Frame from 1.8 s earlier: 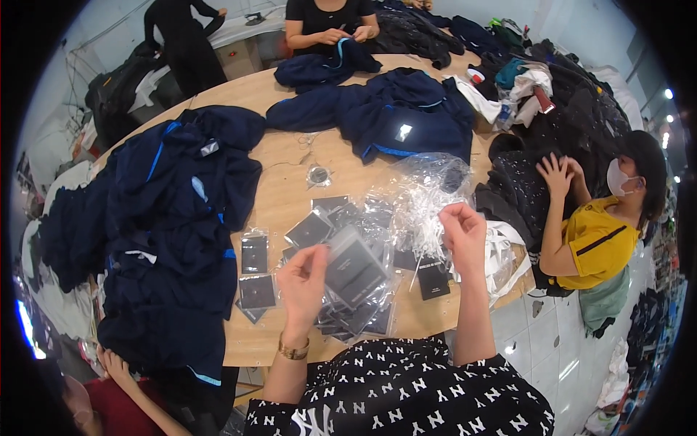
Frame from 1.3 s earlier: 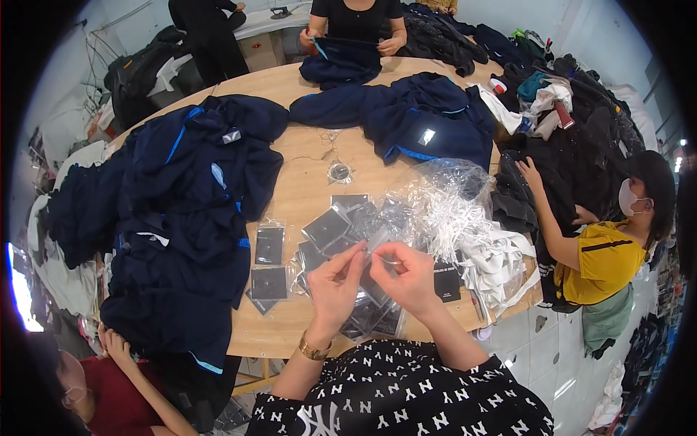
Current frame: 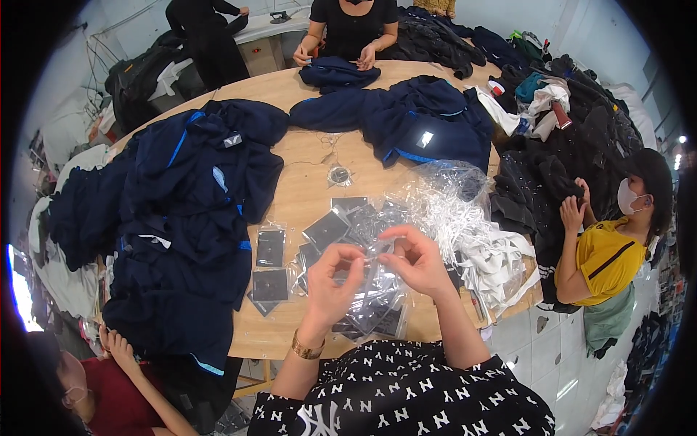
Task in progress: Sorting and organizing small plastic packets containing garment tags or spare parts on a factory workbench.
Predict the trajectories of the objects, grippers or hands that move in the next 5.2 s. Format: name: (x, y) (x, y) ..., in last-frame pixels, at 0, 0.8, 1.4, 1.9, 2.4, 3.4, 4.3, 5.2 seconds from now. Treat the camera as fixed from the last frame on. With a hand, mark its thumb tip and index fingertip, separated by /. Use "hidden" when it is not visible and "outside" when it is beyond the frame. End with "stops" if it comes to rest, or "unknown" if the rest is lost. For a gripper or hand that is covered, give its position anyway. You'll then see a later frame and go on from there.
left hand: (363, 261)/(362, 259) (341, 252)/(344, 244) (366, 261)/(366, 256) (370, 269)/(368, 264) (372, 269)/(369, 264) (371, 263)/(369, 259) stops
right hand: (382, 258)/(383, 244) (399, 248)/(382, 238) (390, 264)/(383, 254) (386, 264)/(381, 259) (386, 261)/(381, 258) (385, 255)/(381, 251) stops

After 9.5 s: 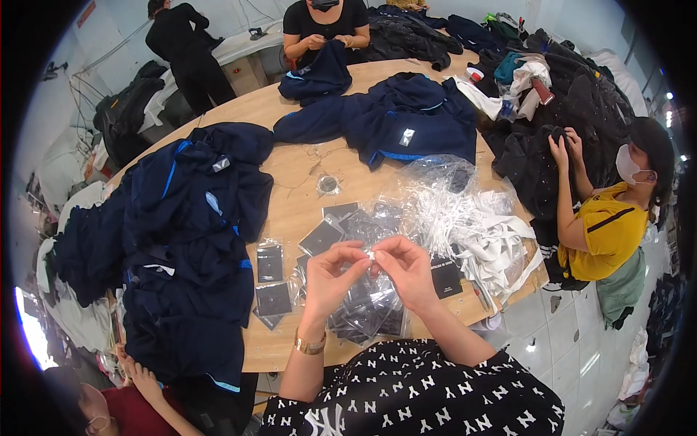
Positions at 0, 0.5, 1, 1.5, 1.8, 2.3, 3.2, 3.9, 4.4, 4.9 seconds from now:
dark tag in clear packet: (372, 288) (372, 287) (359, 287) (283, 291) (271, 303) stops
dark tag in clear packet: hidden hidden hidden hidden hidden hidden (348, 260) (356, 272) (361, 280) (368, 285)
white tag string: (370, 255) (369, 254) (358, 264) (287, 266) hidden hidden hidden hidden hidden hidden
white tag string: hidden hidden hidden hidden (436, 238) (463, 216) (469, 192) (360, 254) (360, 257) (364, 263)
left hand: (368, 264)/(366, 259) (368, 262)/(366, 257) (344, 271)/(342, 262) (293, 271)/(285, 263) (370, 269)/(365, 258) (384, 280)/(375, 259) (355, 266)/(358, 249) (344, 263)/(327, 244) (351, 275)/(338, 261) (359, 269)/(364, 262)
right hand: (379, 254)/(376, 252) (377, 257)/(375, 255) (373, 263)/(370, 257) (452, 231)/(453, 229) (436, 236)/(443, 239) (465, 210)/(467, 218) (473, 192)/(475, 187) (368, 259)/(374, 259) (369, 258)/(368, 251) (372, 265)/(371, 259)

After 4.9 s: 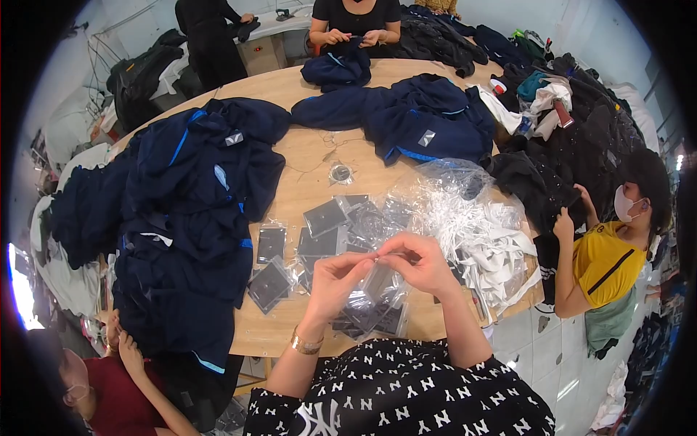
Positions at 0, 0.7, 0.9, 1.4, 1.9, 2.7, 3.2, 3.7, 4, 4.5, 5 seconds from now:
dark tag in clear packet: (377, 280) (369, 276) (370, 277) (370, 279) (372, 282) (378, 285) (374, 289) (283, 280) (295, 284) stops
white tag string: (376, 257) (369, 247) (369, 248) (372, 244) (371, 250) (379, 256) (371, 255) (284, 258) hidden hidden hidden
white tag string: hidden hidden hidden hidden hidden hidden hidden hidden (449, 254) (482, 225) (445, 219)
left hand: (369, 263)/(374, 256) (350, 246)/(352, 245) (334, 241)/(337, 242) (343, 249)/(344, 239) (364, 259)/(352, 246) (373, 261)/(356, 251) (368, 261)/(362, 255) (283, 259)/(280, 256) (353, 279)/(347, 260) (368, 289)/(364, 268) (370, 290)/(371, 270)
right hand: (383, 260)/(384, 254) (387, 250)/(385, 242) (394, 241)/(390, 243) (400, 238)/(389, 236) (381, 250)/(375, 246) (384, 254)/(378, 252) (382, 254)/(375, 251) (469, 226)/(468, 222) (453, 251)/(459, 254) (483, 226)/(482, 219) (465, 222)/(454, 210)

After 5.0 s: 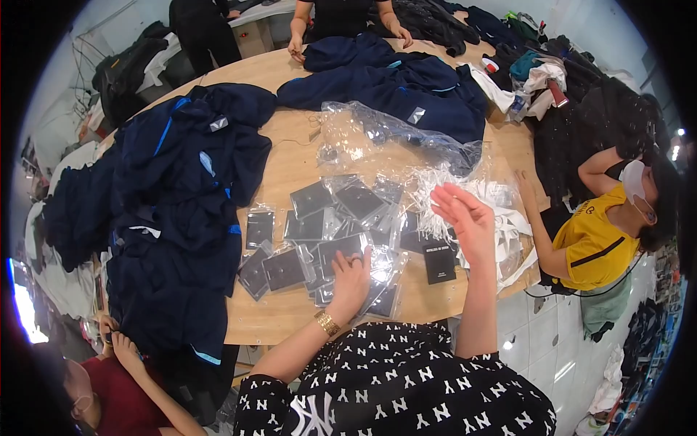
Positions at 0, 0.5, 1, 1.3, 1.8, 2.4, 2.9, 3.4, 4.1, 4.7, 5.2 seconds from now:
dark tag in clear packet: (284, 269) (284, 269) (284, 269) (284, 269) (279, 266) (257, 263) (253, 259) stops
dark tag in clear packet: (342, 252) (332, 256) (340, 262) (347, 266) (361, 264) (370, 259) (356, 267) (358, 275) (351, 262) (359, 267) (368, 264)
white tag string: (435, 196) (367, 233) (339, 246) (346, 243) (374, 248) (387, 241) (356, 247) (358, 253) (352, 235) (362, 238) (367, 237)
left hand: (361, 272)/(361, 252) (355, 264)/(354, 253) (321, 254)/(325, 242) (333, 261)/(337, 247) (310, 275)/(289, 245) (258, 243)/(241, 233) (347, 254)/(352, 243) (351, 258)/(353, 252) (309, 233)/(309, 236) (340, 242)/(339, 234) (356, 245)/(353, 242)
right hand: (456, 199)/(444, 187) (387, 231)/(382, 227) (351, 240)/(346, 232) (355, 243)/(348, 232) (380, 245)/(377, 244) (393, 239)/(388, 237) (365, 250)/(362, 244) (365, 254)/(361, 247) (382, 227)/(370, 224) (382, 229)/(375, 224) (380, 226)/(383, 227)

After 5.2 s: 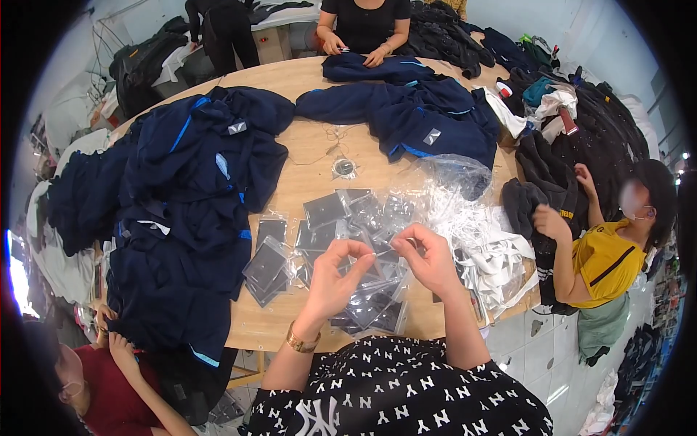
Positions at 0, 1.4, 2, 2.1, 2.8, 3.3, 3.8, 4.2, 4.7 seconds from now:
dark tag in clear packet: (381, 279) (382, 288) (269, 270) (271, 264) (272, 250) stops
dark tag in clear packet: hidden hidden hidden hidden hidden (386, 256) (387, 256) (377, 281) (376, 283)
white tag string: (382, 253) (387, 258) (256, 241) (265, 237) hidden hidden hidden hidden hidden
white tag string: hidden hidden hidden hidden (451, 238) (470, 222) (430, 227) (381, 245) (377, 245)
left hand: (372, 260)/(368, 257) (384, 263)/(377, 257) (253, 245)/(252, 249) (262, 241)/(260, 243) (379, 269)/(382, 253) (412, 279)/(404, 247) (395, 274)/(392, 257) (363, 254)/(368, 244) (364, 256)/(366, 240)
right hand: (395, 244)/(398, 244) (391, 251)/(389, 257) (486, 217)/(475, 217) (480, 223)/(473, 223) (451, 236)/(455, 237) (491, 217)/(488, 221) (436, 240)/(437, 225) (391, 248)/(390, 243) (387, 251)/(387, 245)

